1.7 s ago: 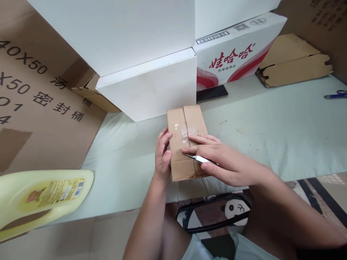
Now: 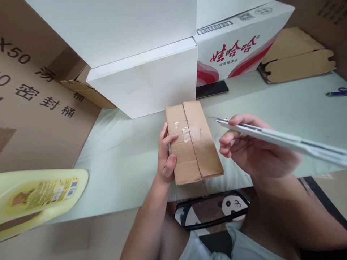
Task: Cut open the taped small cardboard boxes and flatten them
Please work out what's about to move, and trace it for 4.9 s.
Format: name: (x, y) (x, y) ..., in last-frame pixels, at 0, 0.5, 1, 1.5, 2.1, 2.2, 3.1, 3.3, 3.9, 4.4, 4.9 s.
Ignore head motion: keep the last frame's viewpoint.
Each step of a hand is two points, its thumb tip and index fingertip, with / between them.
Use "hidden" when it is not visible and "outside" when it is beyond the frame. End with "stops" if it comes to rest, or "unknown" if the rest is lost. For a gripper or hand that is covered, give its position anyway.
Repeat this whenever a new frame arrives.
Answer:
small taped cardboard box: (194, 142) (201, 145) stops
white utility knife: (277, 138) (243, 155) (241, 157) (241, 162) (245, 171) (247, 171) (249, 172) (249, 171) (254, 168) (254, 164) (253, 164)
left hand: (174, 156)/(177, 136) (189, 161)/(190, 139) (188, 161)/(189, 140) stops
right hand: (241, 134)/(228, 126) (211, 143)/(206, 140) (214, 145)/(214, 145) (213, 150)/(216, 151) (215, 156)/(218, 159) (216, 156)/(219, 159) (218, 160)/(219, 160) (218, 159)/(219, 159) (220, 154)/(221, 156) (218, 150)/(219, 151) (217, 151)/(218, 152)

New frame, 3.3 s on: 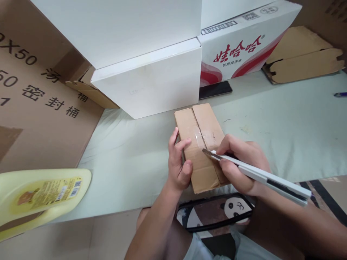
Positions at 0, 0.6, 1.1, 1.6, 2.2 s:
white utility knife: (256, 174) (262, 171) (261, 167) (260, 167) (258, 168)
right hand: (223, 161)/(224, 161) (225, 156)/(226, 158) (223, 152)/(224, 153) stops

